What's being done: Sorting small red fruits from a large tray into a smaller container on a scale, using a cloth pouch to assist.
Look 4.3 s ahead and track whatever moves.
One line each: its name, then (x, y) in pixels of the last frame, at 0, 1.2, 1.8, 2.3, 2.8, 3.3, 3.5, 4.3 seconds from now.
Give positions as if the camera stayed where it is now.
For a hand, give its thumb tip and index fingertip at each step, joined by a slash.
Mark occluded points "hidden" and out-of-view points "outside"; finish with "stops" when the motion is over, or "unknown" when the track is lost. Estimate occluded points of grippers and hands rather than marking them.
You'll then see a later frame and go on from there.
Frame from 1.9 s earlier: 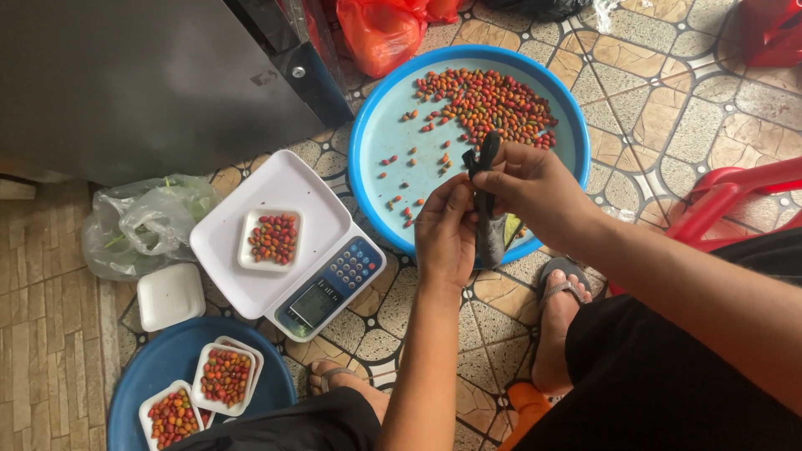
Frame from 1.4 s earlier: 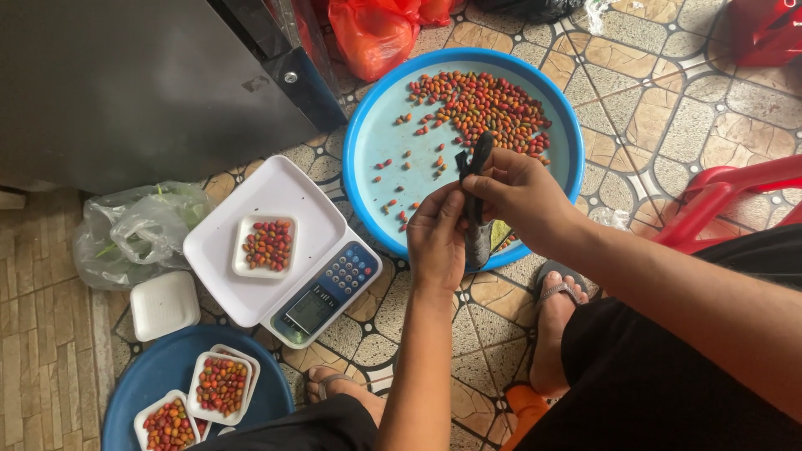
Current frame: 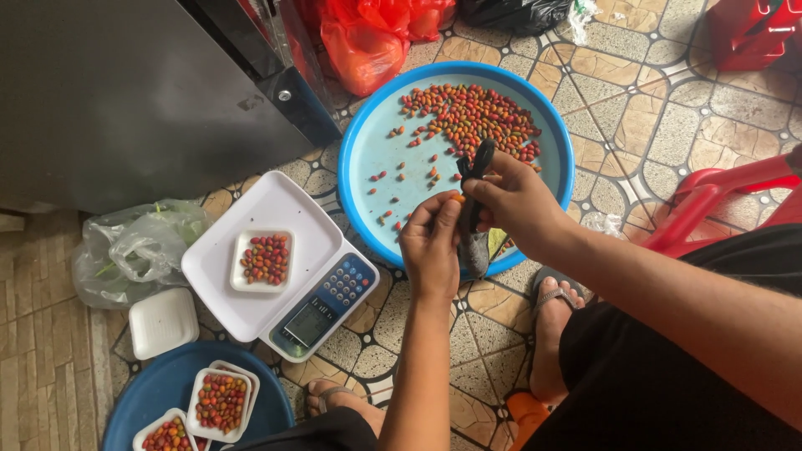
dark grey and green cloth: (472, 213) (467, 229) (425, 238) (410, 229) (421, 240) (432, 232) (437, 231) (458, 237)
small orange-red fruit: (457, 197) hidden (390, 221) hidden hidden hidden hidden hidden
left hand: (457, 200)/(458, 191) (451, 203)/(449, 203) (393, 230)/(389, 223) (260, 273)/(258, 272) (260, 289)/(265, 281) (332, 256)/(327, 245) (400, 232)/(395, 220) (442, 229)/(443, 216)
right hand: (465, 186)/(463, 177) (458, 198)/(458, 192) (406, 223)/(409, 223) (406, 196)/(402, 193) (425, 203)/(430, 203) (448, 195)/(451, 193) (458, 198)/(464, 188) (449, 209)/(443, 197)

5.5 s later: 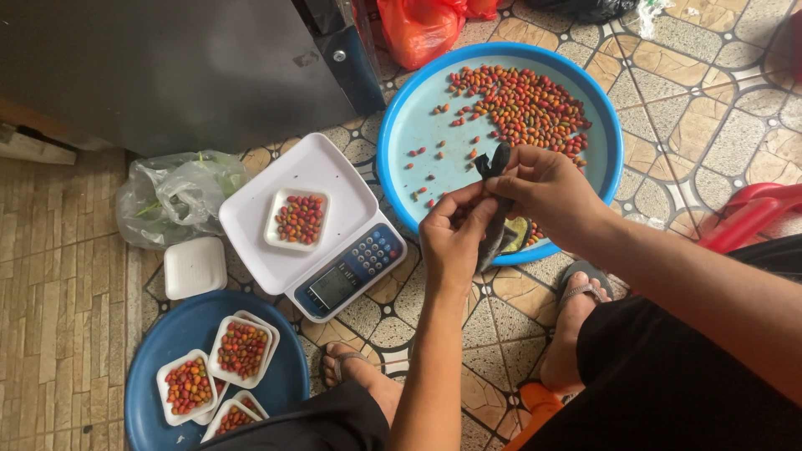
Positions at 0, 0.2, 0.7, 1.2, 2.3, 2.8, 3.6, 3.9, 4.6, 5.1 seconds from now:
dark grey and green cloth: (494, 210) (493, 206) (493, 210) (500, 206) (476, 221) (475, 219) (493, 205) (488, 218) (490, 207) (487, 206)
left hand: (494, 198)/(485, 186) (489, 195)/(484, 185) (489, 200)/(483, 191) (495, 200)/(487, 197) (322, 213)/(325, 207) (326, 220)/(331, 203) (481, 186)/(477, 176) (483, 193)/(477, 185) (472, 198)/(470, 187) (488, 194)/(479, 181)

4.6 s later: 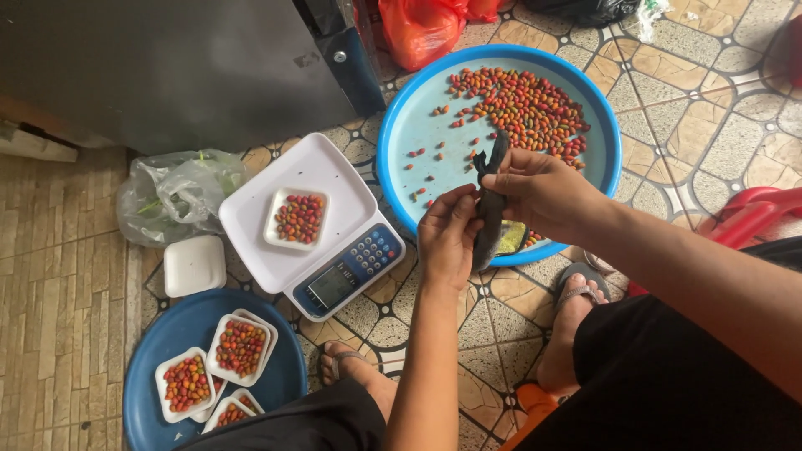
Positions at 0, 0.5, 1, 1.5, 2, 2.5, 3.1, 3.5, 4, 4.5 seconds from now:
small red fruit: hidden hidden hidden (455, 189) (297, 249) hidden hidden hidden hidden hidden
left hand: (471, 198)/(469, 187) (488, 193)/(479, 181) (480, 195)/(474, 187) (453, 191)/(454, 187) (300, 249)/(299, 247) (295, 242)/(296, 237) (370, 219)/(366, 199) (480, 193)/(478, 183) (491, 200)/(488, 191) (481, 196)/(477, 185)

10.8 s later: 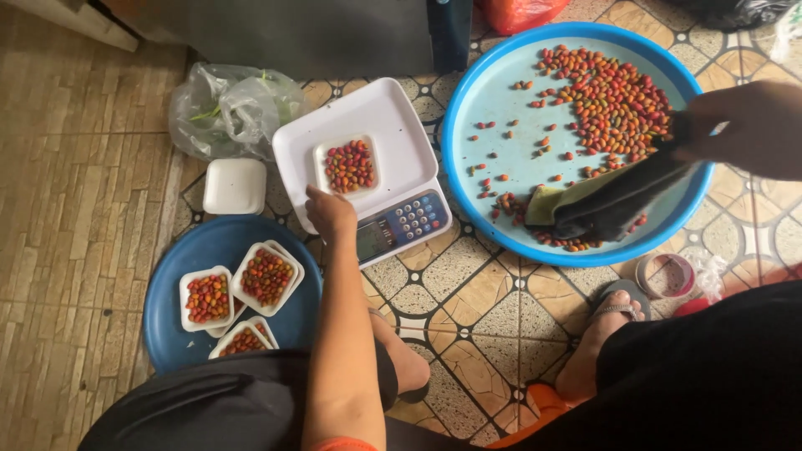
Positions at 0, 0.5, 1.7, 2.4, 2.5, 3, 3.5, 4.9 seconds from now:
dark grey and green cloth: (608, 198) (562, 198) stops
small white foam tray of red fruits: (347, 165) (380, 155) (565, 56) (579, 63) (582, 63) (579, 66) (582, 68) (589, 62)
left hand: (333, 197)/(313, 190) (361, 191)/(360, 186) (460, 239)/(461, 219) (460, 250)/(457, 225) (457, 246)/(454, 225) (453, 241)/(450, 224) (451, 232)/(453, 217) (457, 240)/(460, 221)
right hand: (671, 153)/(663, 133) (597, 154)/(595, 154) (641, 52)/(609, 49) (662, 41)/(609, 32) (664, 41)/(606, 33) (659, 43)/(605, 31) (660, 45)/(602, 27) (670, 42)/(614, 27)

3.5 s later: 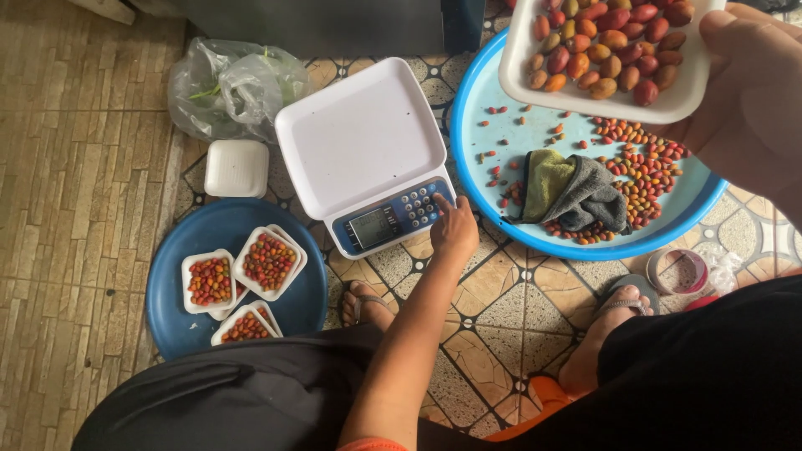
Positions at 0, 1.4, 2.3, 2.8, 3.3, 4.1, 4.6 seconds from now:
small white foam tray of red fruits: (609, 50) (618, 43) (541, 114) (484, 119) (365, 143) stops
left hand: (457, 222)/(459, 207) (462, 230)/(466, 211) (466, 127)/(476, 131) (430, 145)/(438, 138) (345, 166)/(343, 159) (310, 142)/(302, 142) (350, 134)/(345, 120)
right hand: (702, 24)/(635, 3) (713, 20)/(647, 4) (600, 97)/(567, 94) (581, 115)/(555, 110) (580, 115)/(556, 107) (594, 113)/(564, 104) (606, 110)/(575, 99)

